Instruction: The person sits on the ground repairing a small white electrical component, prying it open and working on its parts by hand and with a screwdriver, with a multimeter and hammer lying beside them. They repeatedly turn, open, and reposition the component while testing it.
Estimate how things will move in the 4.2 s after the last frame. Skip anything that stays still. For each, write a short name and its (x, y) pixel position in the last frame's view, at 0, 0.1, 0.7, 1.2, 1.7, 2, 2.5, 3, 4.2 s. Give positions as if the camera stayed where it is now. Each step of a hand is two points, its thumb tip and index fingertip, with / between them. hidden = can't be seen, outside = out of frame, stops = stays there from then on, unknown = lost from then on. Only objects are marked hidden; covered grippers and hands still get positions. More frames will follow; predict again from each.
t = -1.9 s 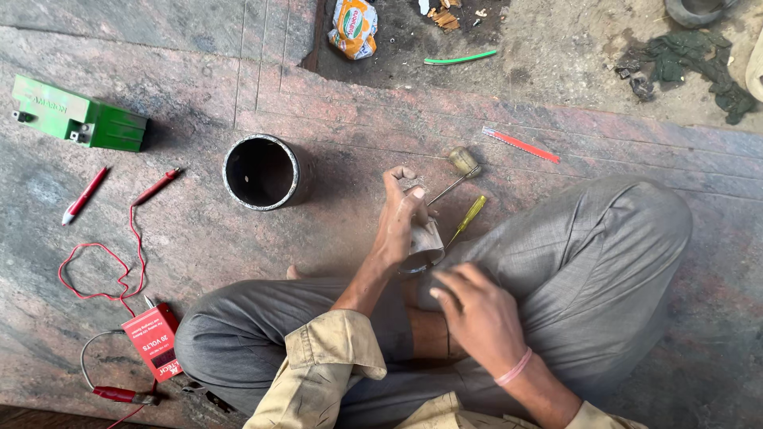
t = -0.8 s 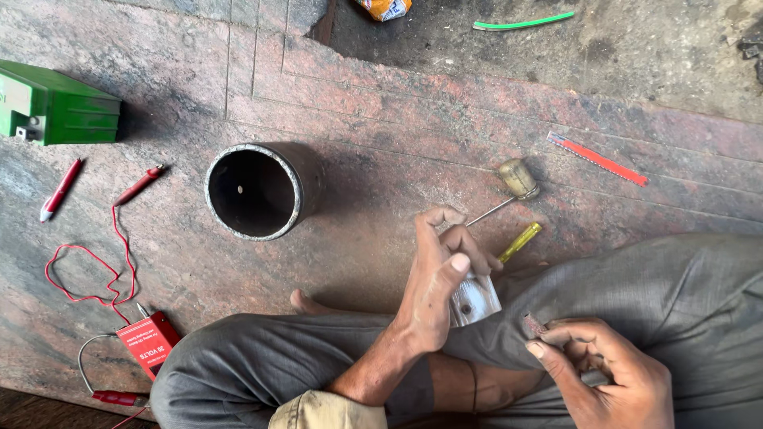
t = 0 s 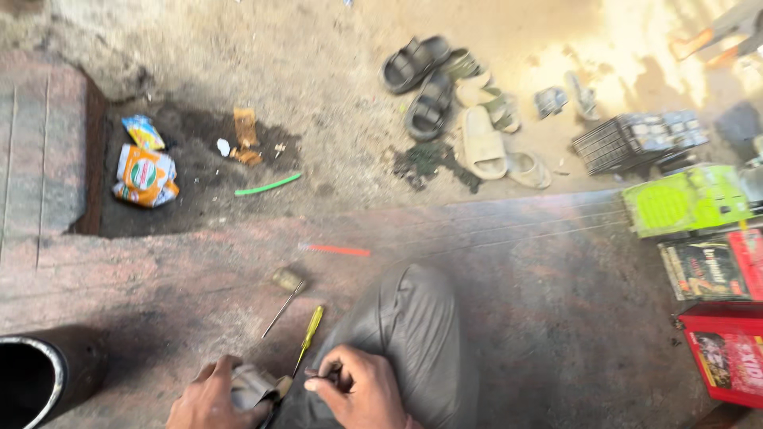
silver metal piston: (254, 390) (251, 387) (210, 361) (234, 356) (232, 349) (226, 350) (229, 342) (226, 329) (226, 330)
small dark sandpaper piece: (315, 374) (316, 371) (296, 296) (248, 319) (260, 327) (251, 338) (245, 346) hidden hidden
left hand: (268, 407)/(233, 353) (262, 402)/(239, 350) (230, 379)/(180, 316) (251, 363)/(205, 302) (246, 370)/(209, 316) (245, 364)/(210, 320) (250, 349)/(206, 301) (215, 308)/(211, 278) (224, 317)/(205, 277)
right hand: (312, 382)/(330, 374) (310, 380)/(327, 371) (290, 304)/(289, 295) (233, 331)/(232, 321) (256, 339)/(252, 329) (250, 348)/(246, 341) (239, 351)/(240, 341) (214, 347)/(220, 337) (213, 353)/(217, 345)

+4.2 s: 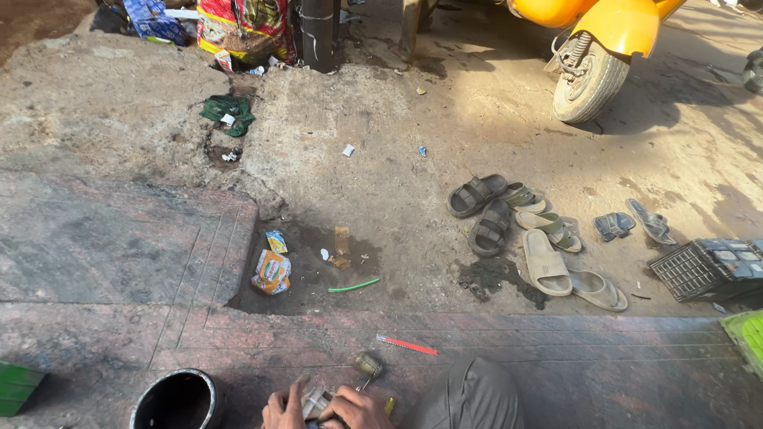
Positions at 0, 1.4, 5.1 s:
left hand: (316, 394)/(307, 357) (307, 372)/(309, 340) unknown

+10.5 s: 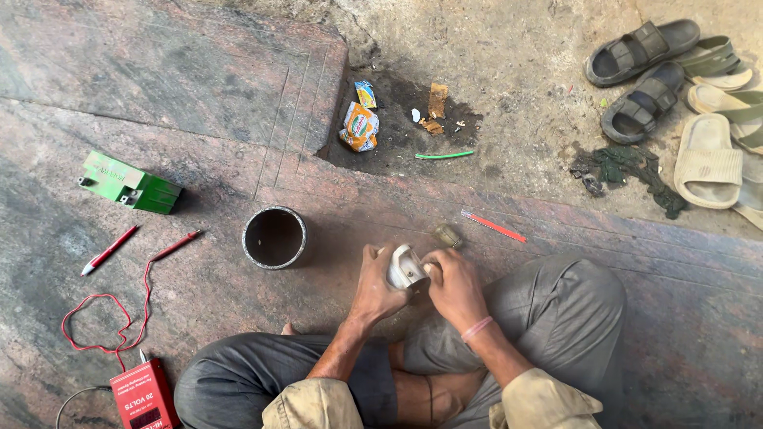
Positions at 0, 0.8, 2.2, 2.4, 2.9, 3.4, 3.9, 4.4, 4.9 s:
silver metal piston: (405, 268) (408, 269) (406, 266) (405, 264) (409, 264) (409, 264) (402, 245) (410, 263) (419, 269)
left hand: (413, 284)/(404, 249) (406, 284)/(405, 247) (416, 282)/(409, 233) (418, 278)/(406, 229) (422, 275)/(412, 224) (419, 271)/(413, 226) (414, 251)/(393, 206) (410, 277)/(392, 242) (416, 292)/(405, 249)
right hand: (432, 268)/(428, 261) (432, 267)/(429, 259) (424, 252)/(427, 247) (423, 256)/(426, 252) (424, 252)/(427, 248) (423, 253)/(425, 246) (410, 241)/(410, 234) (428, 256)/(424, 251) (433, 267)/(432, 258)

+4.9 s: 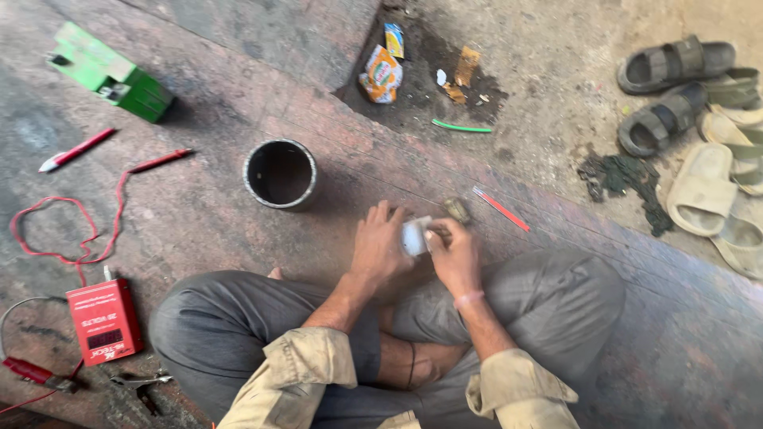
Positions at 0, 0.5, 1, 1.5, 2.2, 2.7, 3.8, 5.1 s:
silver metal piston: (416, 236) (418, 242) (422, 252) (421, 251) (403, 253) stops
left hand: (409, 257)/(407, 213) (417, 251)/(410, 215) (421, 263)/(416, 227) (425, 263)/(416, 223) (417, 267)/(403, 228) (420, 271)/(398, 234) (407, 268)/(397, 236) (408, 270)/(395, 237)
right hand: (430, 236)/(431, 227) (433, 234)/(435, 225) (435, 242)/(437, 235) (430, 241)/(432, 233) (411, 245)/(414, 241) (414, 248)/(419, 247) (414, 255)/(416, 256) (415, 246)/(422, 247)

